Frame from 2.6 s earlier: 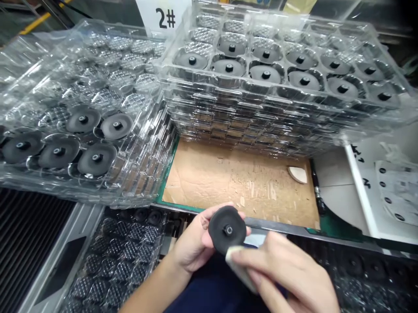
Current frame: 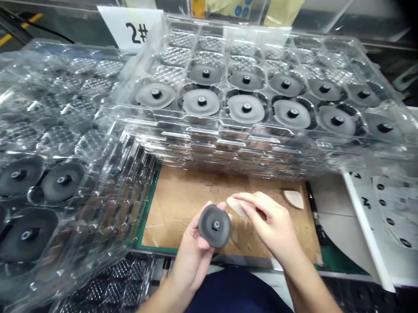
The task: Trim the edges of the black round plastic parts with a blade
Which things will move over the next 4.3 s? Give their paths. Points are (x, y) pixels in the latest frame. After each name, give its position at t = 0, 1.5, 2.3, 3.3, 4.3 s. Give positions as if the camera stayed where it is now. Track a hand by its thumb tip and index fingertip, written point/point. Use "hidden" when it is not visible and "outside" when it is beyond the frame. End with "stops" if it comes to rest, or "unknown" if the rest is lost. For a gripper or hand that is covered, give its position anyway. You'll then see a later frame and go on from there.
black round plastic part: (215, 226) hidden (250, 288) (268, 286) (162, 62)
white wedge-shaped pad: (236, 206) outside (246, 234) stops
right hand: (240, 211)/(227, 207) outside (277, 279)/(266, 271) (301, 281)/(279, 270) (268, 240)/(256, 235)

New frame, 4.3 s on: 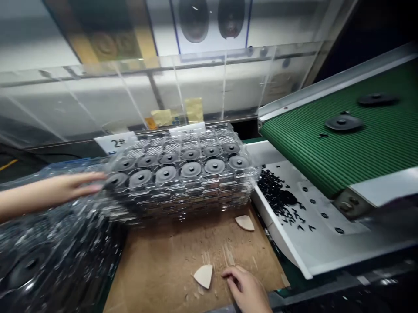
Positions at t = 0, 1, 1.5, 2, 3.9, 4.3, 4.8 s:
black round plastic part: (344, 124) (336, 117) outside outside outside (170, 286) (166, 284)
white wedge-shaped pad: (204, 276) (204, 276) (204, 276) (204, 276) hidden (207, 277) (199, 258)
right hand: (231, 278)/(221, 278) (319, 119)/(346, 83) outside/(214, 300) outside/(193, 300) outside (212, 281)/(209, 267) (199, 259)/(199, 247)

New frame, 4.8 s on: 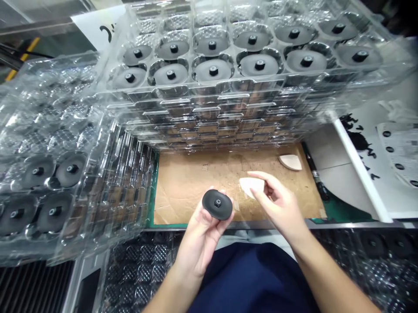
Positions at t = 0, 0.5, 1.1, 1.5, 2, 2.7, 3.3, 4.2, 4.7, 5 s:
black round plastic part: (217, 204) (218, 217) (233, 228) (227, 223) (221, 213) (232, 228) (241, 259) (245, 262) (256, 290) (242, 265)
white wedge-shaped pad: (251, 186) (218, 237) (254, 235) (238, 248) (253, 214) (235, 237) (222, 248) (264, 203) (241, 222) (213, 246)
left hand: (210, 206)/(213, 189) (222, 227)/(218, 201) (239, 244)/(229, 201) (229, 228)/(219, 197) (218, 221)/(214, 193) (242, 238)/(233, 207) (245, 243)/(243, 219) (226, 274)/(251, 229) (255, 299)/(260, 235) (236, 288)/(249, 227)
right hand: (249, 187)/(244, 176) (224, 228)/(207, 221) (266, 244)/(247, 231) (258, 252)/(236, 242) (251, 215)/(243, 210) (242, 244)/(222, 240) (250, 244)/(224, 249) (266, 206)/(257, 196) (273, 294)/(230, 294) (252, 264)/(220, 269)

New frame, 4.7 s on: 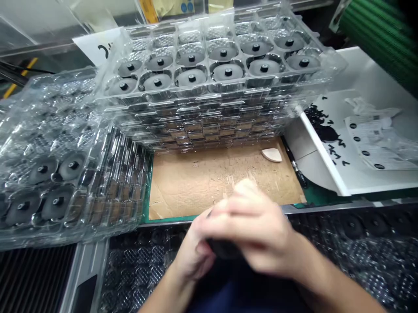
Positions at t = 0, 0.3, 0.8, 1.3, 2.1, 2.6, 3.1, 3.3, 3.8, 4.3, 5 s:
black round plastic part: (223, 242) (216, 228) (196, 193) (195, 190) (202, 195) (211, 193) (213, 185) (219, 192) (219, 193) (202, 201) (175, 223)
white wedge-shaped pad: (221, 198) (190, 210) (226, 193) (186, 197) (229, 199) (218, 215) (247, 199) (228, 206) (262, 211) (226, 243) (161, 222)
left hand: (217, 239)/(234, 208) (205, 237)/(227, 204) (183, 197)/(197, 180) (195, 194)/(198, 177) (195, 205)/(202, 175) (213, 199)/(206, 174) (207, 189)/(209, 172) (223, 198)/(215, 175) (217, 202)/(212, 173) (195, 205)/(199, 181) (168, 224)/(182, 198)
right hand: (227, 230)/(199, 239) (214, 214)/(192, 222) (227, 189)/(221, 187) (190, 192)/(180, 188) (236, 206)/(223, 200) (230, 210)/(215, 200) (246, 200)/(237, 194) (237, 207)/(219, 199) (262, 208)/(250, 202) (221, 231)/(210, 237) (180, 225)/(165, 211)

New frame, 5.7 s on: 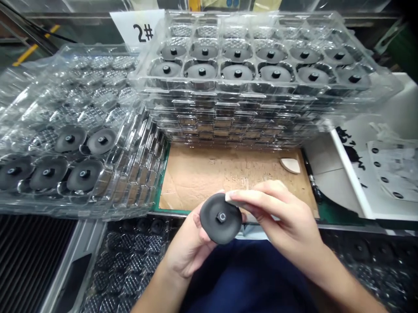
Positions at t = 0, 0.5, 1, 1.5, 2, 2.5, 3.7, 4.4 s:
black round plastic part: (221, 218) (254, 215) (246, 214) (238, 213) (237, 219) (226, 220) (132, 270) hidden
white wedge-shaped pad: (233, 198) (269, 214) (228, 209) (251, 185) stops
left hand: (219, 232)/(227, 193) (240, 217)/(253, 196) unknown
right hand: (251, 205)/(234, 198) (278, 213)/(269, 204) (289, 209)/(258, 208) (260, 193)/(253, 182) (255, 210)/(250, 201) (239, 222)/(241, 215) (217, 216)/(218, 215) (241, 244)/(241, 231)

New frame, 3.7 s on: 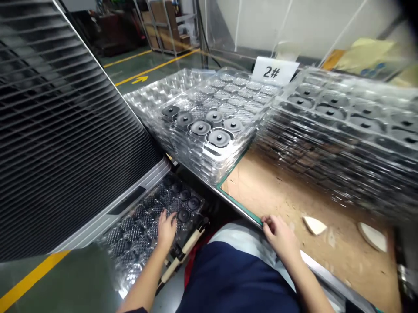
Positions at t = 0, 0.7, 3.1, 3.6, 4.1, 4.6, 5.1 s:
black round plastic part: hidden hidden hidden (322, 246) (291, 190) (306, 188) (318, 196)
white wedge-shaped pad: (315, 226) (315, 226) (315, 226) (315, 226) (313, 215) (323, 208) (317, 199)
left hand: (179, 217)/(177, 211) (243, 260)/(249, 253) unknown
right hand: (263, 222)/(263, 223) (280, 262)/(284, 251) unknown

